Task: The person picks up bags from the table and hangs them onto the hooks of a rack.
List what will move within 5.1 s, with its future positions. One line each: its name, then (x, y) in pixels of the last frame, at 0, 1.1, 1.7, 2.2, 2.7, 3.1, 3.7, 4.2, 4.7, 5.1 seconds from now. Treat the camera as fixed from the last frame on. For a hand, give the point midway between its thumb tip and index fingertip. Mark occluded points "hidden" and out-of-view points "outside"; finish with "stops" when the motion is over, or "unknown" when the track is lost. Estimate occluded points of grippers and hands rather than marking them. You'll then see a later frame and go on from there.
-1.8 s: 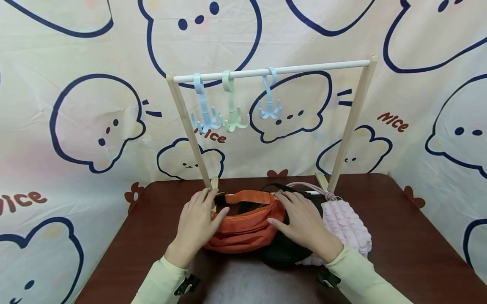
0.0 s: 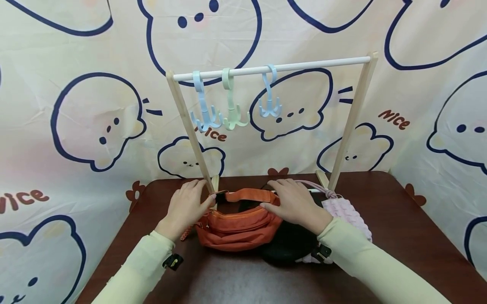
left hand: (206, 189) (204, 194) (208, 200) (211, 196) (212, 196) (212, 197) (213, 198) (211, 200) stops

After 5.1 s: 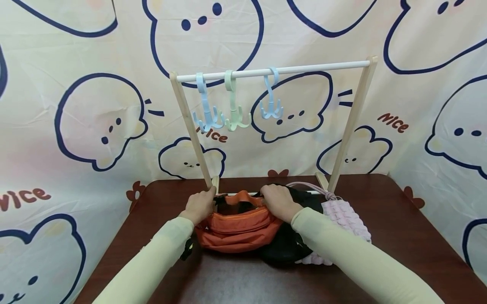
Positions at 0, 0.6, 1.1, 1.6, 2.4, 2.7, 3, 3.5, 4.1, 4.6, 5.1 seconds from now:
orange waist bag: (239, 228) (240, 229) (240, 231) (240, 232) (240, 233) (240, 234) (241, 235) (240, 236) stops
left hand: (210, 201) (210, 198) (209, 194) (207, 192) (205, 190) (203, 191) (201, 192) (199, 193) stops

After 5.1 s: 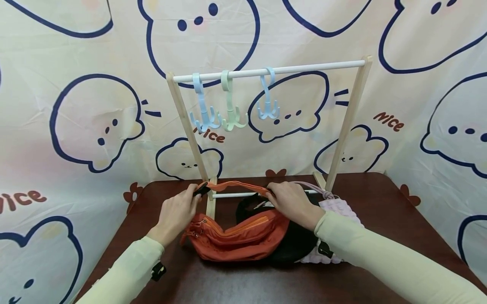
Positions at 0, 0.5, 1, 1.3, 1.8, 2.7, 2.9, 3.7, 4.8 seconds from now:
orange waist bag: (237, 239) (236, 241) (236, 241) (236, 240) (234, 239) (232, 232) (231, 230) (228, 228) (224, 224)
left hand: (194, 194) (192, 194) (191, 193) (191, 190) (188, 187) (185, 184) (184, 183) (182, 179) (176, 172)
right hand: (261, 194) (261, 195) (261, 194) (261, 194) (260, 193) (258, 188) (258, 188) (256, 187) (251, 181)

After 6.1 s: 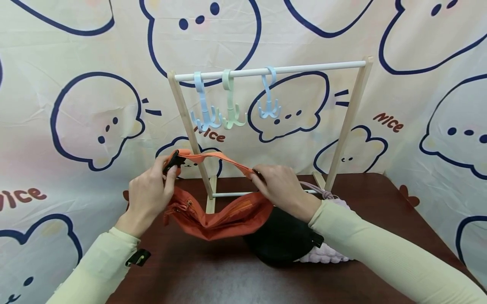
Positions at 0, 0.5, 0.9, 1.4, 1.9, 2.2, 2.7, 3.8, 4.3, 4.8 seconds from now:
orange waist bag: (217, 220) (213, 218) (211, 216) (210, 215) (207, 213) (206, 212) (206, 209) (205, 207) (203, 206) (202, 204)
left hand: (168, 163) (163, 159) (162, 157) (161, 155) (159, 153) (159, 152) (160, 149) (156, 146) (156, 144) (155, 141)
right hand: (247, 177) (244, 175) (241, 175) (239, 173) (238, 170) (237, 167) (236, 163) (231, 157) (229, 156) (228, 151)

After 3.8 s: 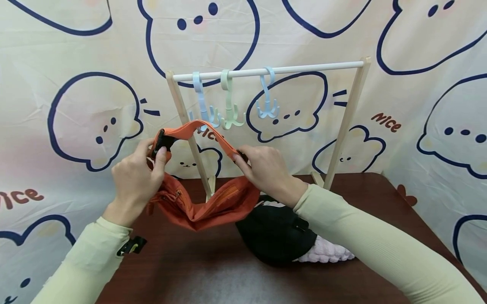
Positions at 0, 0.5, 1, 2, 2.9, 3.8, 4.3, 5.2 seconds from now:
left hand: (155, 146) (154, 144) (153, 141) (154, 137) (158, 142) (162, 146) (165, 150) (174, 153)
right hand: (230, 157) (227, 156) (227, 151) (220, 150) (221, 153) (223, 159) (221, 161) (222, 162)

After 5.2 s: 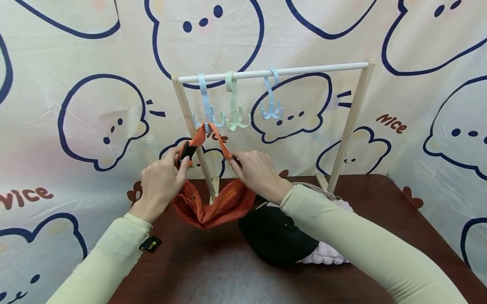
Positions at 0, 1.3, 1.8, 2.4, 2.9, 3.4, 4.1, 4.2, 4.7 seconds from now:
orange waist bag: (211, 208) (218, 205) (220, 203) (220, 201) (221, 199) (223, 196) stops
left hand: (179, 153) (192, 160) (194, 159) (194, 158) (194, 158) (195, 158) (194, 160) stops

